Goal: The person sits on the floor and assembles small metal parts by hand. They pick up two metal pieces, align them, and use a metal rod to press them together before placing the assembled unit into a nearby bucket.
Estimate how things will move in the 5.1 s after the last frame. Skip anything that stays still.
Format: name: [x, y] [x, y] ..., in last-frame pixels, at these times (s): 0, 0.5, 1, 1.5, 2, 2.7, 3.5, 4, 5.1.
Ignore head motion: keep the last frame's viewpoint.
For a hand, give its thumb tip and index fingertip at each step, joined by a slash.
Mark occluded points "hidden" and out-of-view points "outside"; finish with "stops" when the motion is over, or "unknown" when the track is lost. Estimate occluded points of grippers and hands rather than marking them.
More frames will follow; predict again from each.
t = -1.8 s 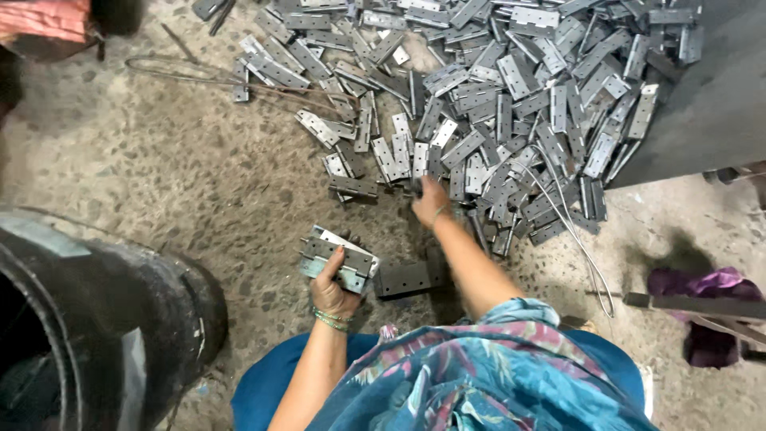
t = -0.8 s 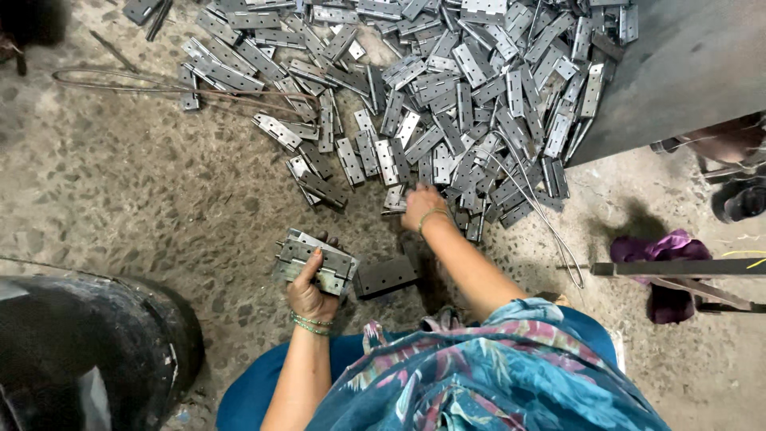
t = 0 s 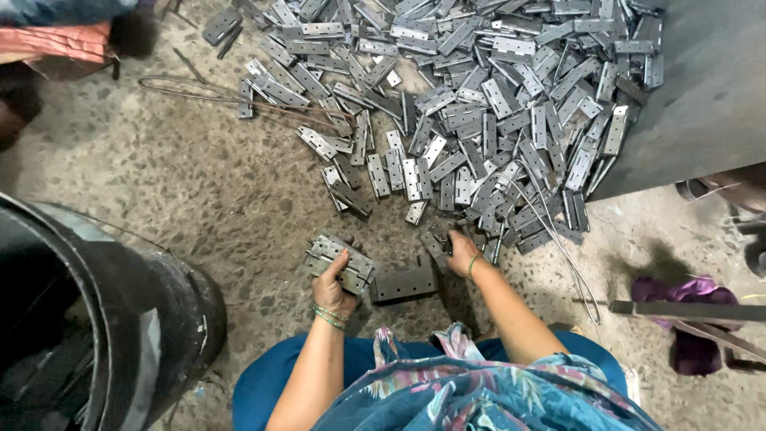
stack of metal hinges: [340, 263] [340, 262] [336, 262] [337, 244] [344, 248] [353, 254] [331, 284] [335, 274] [337, 284]
bunch of dark hinge pieces: [438, 245] [444, 245] [487, 240] [389, 197] outside outside hidden hidden hidden
steel butt hinge: hidden hidden hidden hidden hidden hidden [469, 217] [477, 190] [406, 279]
left hand: [345, 256]/[345, 245] [346, 253]/[340, 248] [341, 251]/[341, 249] [341, 233]/[340, 234] [334, 260]/[339, 249] [358, 240]/[358, 241] [331, 277]/[338, 270] [332, 266]/[337, 261] [321, 270]/[328, 263]
right hand: [447, 256]/[451, 232] [446, 262]/[449, 238] [505, 248]/[487, 231] [350, 244]/[330, 224] outside [363, 290]/[342, 259] [466, 226]/[475, 216] [456, 198]/[489, 188] [409, 274]/[398, 281]

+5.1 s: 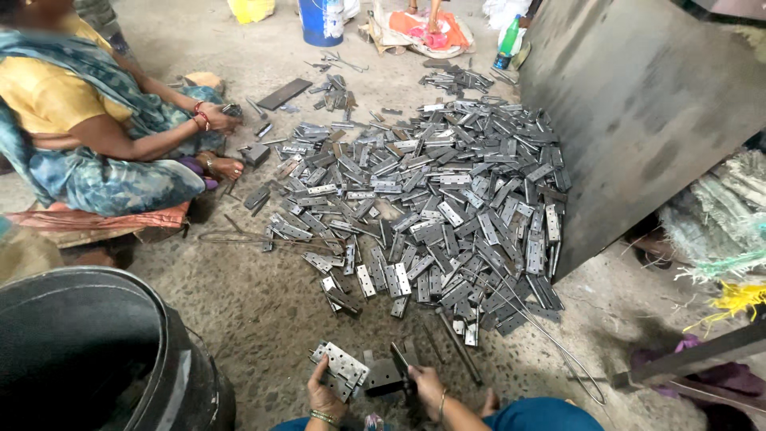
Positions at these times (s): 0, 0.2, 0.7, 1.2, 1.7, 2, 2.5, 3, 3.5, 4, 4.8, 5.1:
steel butt hinge: [401, 363] [400, 345] [401, 369] [391, 361] [384, 354] [366, 369] [367, 370] [365, 368] [406, 362] [398, 353] [382, 369] [366, 374]
left hand: [325, 357]/[331, 352] [325, 360]/[329, 357] [330, 360]/[333, 356] [338, 361]/[340, 358] [350, 362]/[342, 353] [357, 367]/[345, 359] [359, 367]/[346, 358] [358, 366]/[345, 357] [337, 358]/[327, 353] [335, 355]/[324, 350] [348, 368]/[338, 368] [359, 370]/[347, 362]
right hand: [402, 356]/[395, 367] [405, 358]/[401, 360] [403, 363]/[401, 375] [400, 367]/[398, 374] [398, 363]/[395, 370] [383, 378]/[378, 369] [385, 380]/[381, 373] [385, 380]/[382, 373] [407, 372]/[407, 379] [408, 363]/[406, 372] [397, 371]/[395, 378] [382, 382]/[381, 374]

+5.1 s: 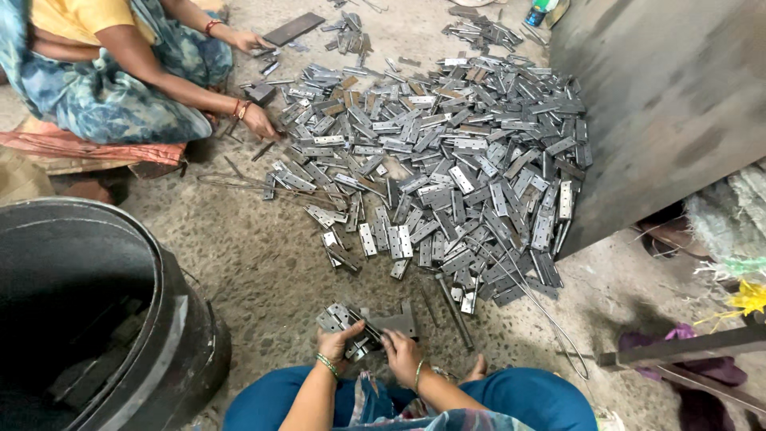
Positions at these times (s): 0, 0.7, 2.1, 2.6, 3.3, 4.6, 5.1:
stack of metal hinges: [347, 329] [347, 330] [346, 312] [348, 309] [343, 307] [335, 326] [339, 323]
steel butt hinge: [369, 328] [374, 325] [361, 305] hidden hidden hidden hidden
steel butt hinge: hidden hidden hidden [445, 242] [436, 277] [407, 316] [408, 324]
left hand: [362, 324]/[350, 315] [360, 328]/[357, 324] [353, 307]/[350, 302] [334, 300]/[346, 300] [353, 302]/[350, 299] [331, 314]/[331, 308] [343, 315]/[338, 310]
right hand: [383, 337]/[383, 329] [393, 331]/[394, 327] [376, 330]/[369, 311] [438, 244]/[453, 236] [444, 275]/[439, 277] [412, 326]/[411, 328] [407, 326]/[405, 333]

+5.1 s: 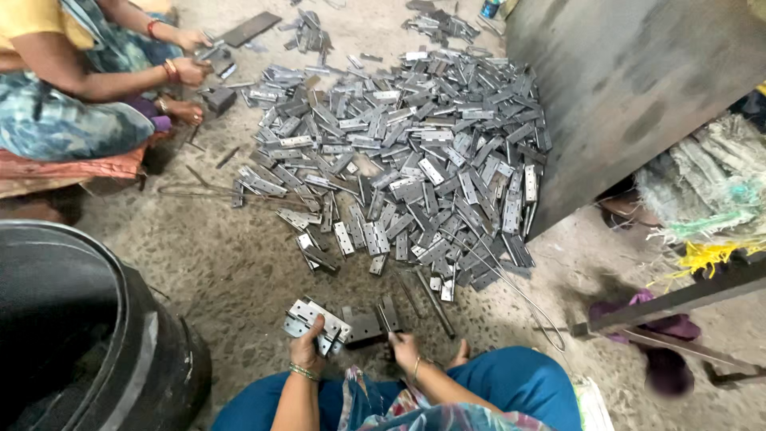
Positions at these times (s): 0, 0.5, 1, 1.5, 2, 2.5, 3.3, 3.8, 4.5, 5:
steel butt hinge: [388, 320] [369, 319] [341, 325] [340, 324] [361, 319] [368, 310] [336, 317] hidden hidden hidden
steel butt hinge: hidden hidden hidden hidden hidden hidden hidden [449, 268] [459, 269] [403, 301]
left hand: [320, 318]/[315, 314] [327, 318]/[321, 313] [334, 326]/[325, 318] [336, 327]/[327, 317] [343, 327]/[339, 317] [330, 318]/[325, 308] [332, 322]/[334, 309] [317, 318]/[319, 310] [315, 315]/[316, 303] [313, 323]/[317, 311]
right hand: [386, 322]/[385, 330] [377, 325]/[378, 329] [356, 336]/[359, 323] [360, 333]/[359, 326] [376, 312]/[373, 312] [387, 313]/[383, 310] [399, 307]/[393, 290] [443, 272]/[456, 262] [460, 270]/[465, 270] [407, 307]/[404, 312]

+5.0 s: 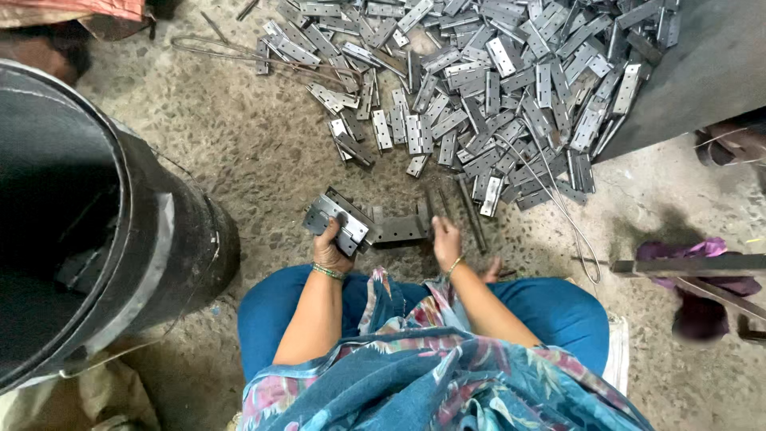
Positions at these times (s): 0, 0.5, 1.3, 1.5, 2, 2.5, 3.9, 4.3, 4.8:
stack of metal hinges: [339, 221] [335, 222] [337, 220] [336, 221] [338, 221] [332, 222] [406, 230] [393, 218] [391, 225]
steel butt hinge: [432, 210] [418, 221] [417, 227] [425, 218] [419, 226] [415, 222] hidden hidden hidden
left hand: [333, 219]/[338, 207] [330, 218]/[334, 208] [336, 215]/[337, 204] [337, 214]/[336, 204] [338, 214]/[336, 204] [339, 216]/[334, 210] [421, 235]/[405, 219] [411, 229]/[383, 205] [401, 235]/[387, 210]
right hand: [435, 217]/[430, 220] [419, 230]/[418, 230] [421, 232]/[421, 235] [425, 232]/[428, 227] [417, 236]/[419, 231] [419, 241]/[421, 235] [416, 254]/[414, 234] [407, 242]/[413, 209] [405, 244]/[409, 214]

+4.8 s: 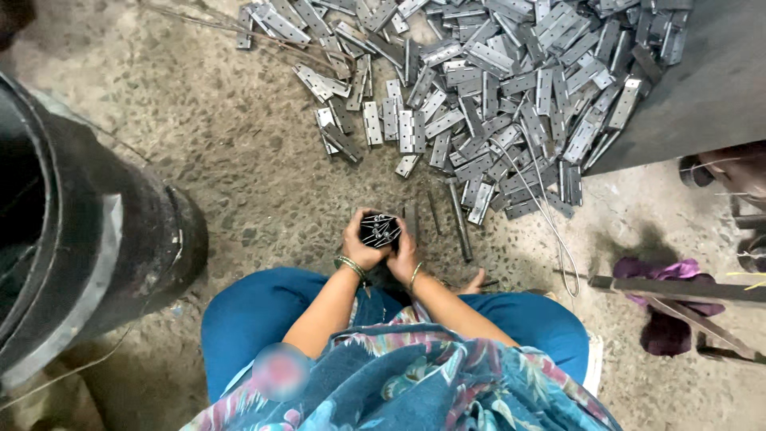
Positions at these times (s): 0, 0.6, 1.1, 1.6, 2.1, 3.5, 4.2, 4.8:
large steel bolt: [460, 220] [457, 210] [455, 190] [441, 223] [437, 235] [380, 240] [413, 233] [378, 235]
right hand: [391, 249]/[398, 218] [459, 227]/[464, 226] [453, 217]/[449, 221] [440, 258]/[435, 250] [425, 256]/[418, 255] [394, 251]/[403, 255] [410, 252]/[412, 251] [397, 254]/[399, 260]

